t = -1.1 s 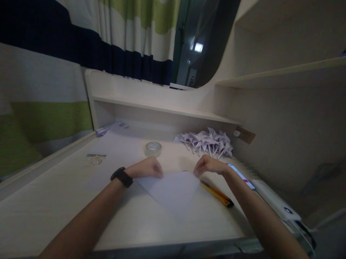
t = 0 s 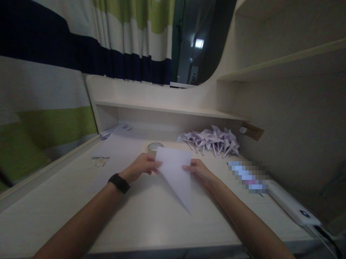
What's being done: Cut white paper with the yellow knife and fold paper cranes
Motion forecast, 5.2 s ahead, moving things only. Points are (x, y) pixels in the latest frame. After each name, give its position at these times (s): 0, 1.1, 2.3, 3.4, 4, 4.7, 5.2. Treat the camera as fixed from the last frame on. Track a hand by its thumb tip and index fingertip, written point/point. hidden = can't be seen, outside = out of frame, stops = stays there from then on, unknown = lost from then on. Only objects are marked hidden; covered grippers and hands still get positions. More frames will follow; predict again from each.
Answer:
folded white paper sheet: (176, 170) (174, 173) (165, 165) (175, 172) (172, 160) (173, 163) (173, 165)
left hand: (163, 163)/(162, 168) (159, 165)/(159, 168) (167, 157)/(167, 160) (174, 177)/(175, 170) unknown
right hand: (183, 169)/(180, 167) (184, 169)/(181, 167) (179, 171)/(177, 161) (176, 179)/(176, 166) (178, 172)/(181, 159) (177, 165)/(176, 164) (175, 168)/(175, 169)

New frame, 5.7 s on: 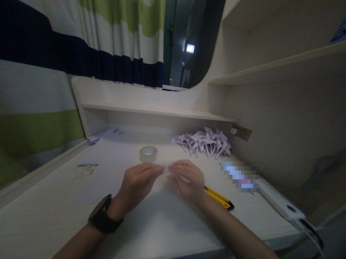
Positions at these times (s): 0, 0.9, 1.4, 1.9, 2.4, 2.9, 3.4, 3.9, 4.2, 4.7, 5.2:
folded white paper sheet: (166, 169) (165, 169) (170, 161) (170, 164) (168, 167) (171, 167) (172, 172) (172, 178) (172, 181) (169, 188) (166, 189)
left hand: (160, 173)/(165, 171) (159, 171)/(161, 171) (161, 182)/(171, 176) (166, 162)/(167, 162) (162, 167)/(163, 167) (164, 170)/(165, 170) (169, 173)/(169, 174) (171, 174)/(166, 182) (171, 174)/(166, 183) (171, 174)/(159, 184) (171, 172)/(167, 179)
right hand: (170, 175)/(168, 173) (173, 173)/(170, 167) (173, 164)/(168, 163) (172, 167)/(170, 161) (175, 172)/(174, 168) (181, 167)/(178, 164) (181, 162)/(181, 163) (183, 161)/(183, 163) (183, 160)/(182, 164) (183, 159)/(182, 165) (176, 160)/(179, 170)

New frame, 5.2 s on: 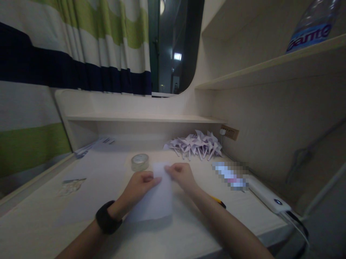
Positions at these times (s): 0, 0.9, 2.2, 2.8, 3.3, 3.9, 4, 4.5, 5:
folded white paper sheet: (156, 197) (153, 194) (148, 183) (145, 181) (145, 180) (149, 177) (152, 178) (157, 203) (158, 206)
left hand: (161, 178)/(157, 186) (160, 175)/(158, 182) (151, 167)/(149, 175) (149, 163)/(146, 172) (149, 166)/(147, 171) (148, 164)/(149, 167) (148, 164)/(149, 166) (151, 186)/(145, 194) (154, 189)/(150, 196)
right hand: (165, 166)/(169, 175) (162, 169)/(167, 181) (156, 176)/(163, 187) (157, 175)/(163, 183) (156, 179)/(162, 187) (162, 170)/(161, 172) (162, 169)/(163, 174) (160, 186)/(161, 187) (157, 188)/(160, 189)

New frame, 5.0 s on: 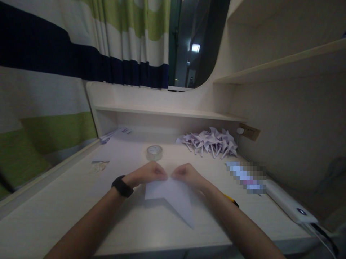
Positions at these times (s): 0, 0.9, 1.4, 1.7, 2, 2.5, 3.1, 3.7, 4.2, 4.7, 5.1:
folded white paper sheet: (171, 194) (176, 190) (174, 189) (173, 194) (164, 189) (170, 180) (181, 171) (167, 191) (167, 181) (170, 182) (169, 196)
left hand: (168, 178)/(164, 184) (165, 178)/(160, 185) (160, 170)/(154, 177) (171, 178)/(165, 183) (162, 173)/(156, 178) (163, 170)/(159, 177) (157, 160)/(156, 166) (165, 179)/(159, 186) (162, 172)/(157, 180) (164, 174)/(153, 181) (170, 179)/(161, 186)
right hand: (171, 178)/(173, 179) (179, 174)/(181, 177) (178, 174)/(180, 176) (175, 178)/(176, 180) (185, 173)/(185, 175) (174, 166)/(180, 172) (184, 158)/(189, 164) (180, 175)/(180, 178) (185, 170)/(181, 174) (177, 169)/(176, 173) (171, 176)/(178, 182)

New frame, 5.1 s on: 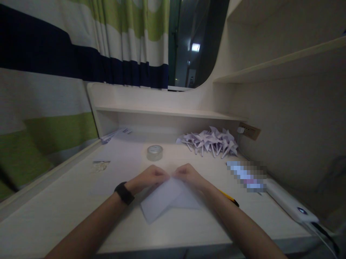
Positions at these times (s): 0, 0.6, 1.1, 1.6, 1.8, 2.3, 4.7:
folded white paper sheet: (170, 195) (184, 179) (183, 171) (171, 194) (170, 199) (167, 172) (164, 178)
yellow utility knife: (226, 196) (226, 196) (226, 196) (226, 196) (226, 196) (226, 196) (208, 185)
left hand: (170, 178)/(161, 186) (169, 176)/(163, 183) (158, 160)/(159, 165) (166, 180)/(159, 189) (167, 183)/(161, 189) (159, 166)/(157, 172) (161, 177)/(159, 176)
right hand: (171, 175)/(179, 181) (185, 160)/(191, 167) (187, 155)/(191, 163) (173, 176)/(172, 178) (174, 182)/(175, 184) (182, 165)/(179, 162) (199, 180)/(199, 174)

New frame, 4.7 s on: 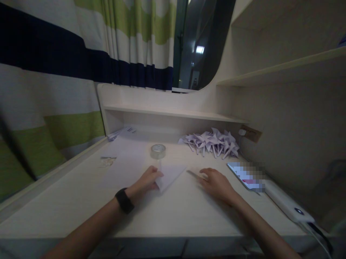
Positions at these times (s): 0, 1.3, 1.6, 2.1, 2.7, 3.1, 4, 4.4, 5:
folded white paper sheet: (167, 175) (176, 185) (176, 185) (171, 184) (169, 184) (168, 185) (169, 187) stops
yellow utility knife: (208, 183) (211, 190) (210, 190) (208, 190) (205, 190) (204, 190) (204, 194) (204, 195) (205, 197)
left hand: (164, 174)/(162, 173) (176, 176)/(172, 181) (174, 177)/(170, 180) (181, 193)/(189, 185) (181, 192)/(189, 185) (180, 192)/(189, 185) (181, 192)/(189, 185) (181, 192)/(186, 181) unknown
right hand: (200, 178)/(200, 173) (203, 192)/(196, 190) (201, 192)/(194, 189) (199, 193)/(193, 189) (196, 193)/(191, 190) (195, 193)/(190, 192) (196, 196)/(189, 193) (194, 196)/(189, 193) (195, 198)/(190, 197)

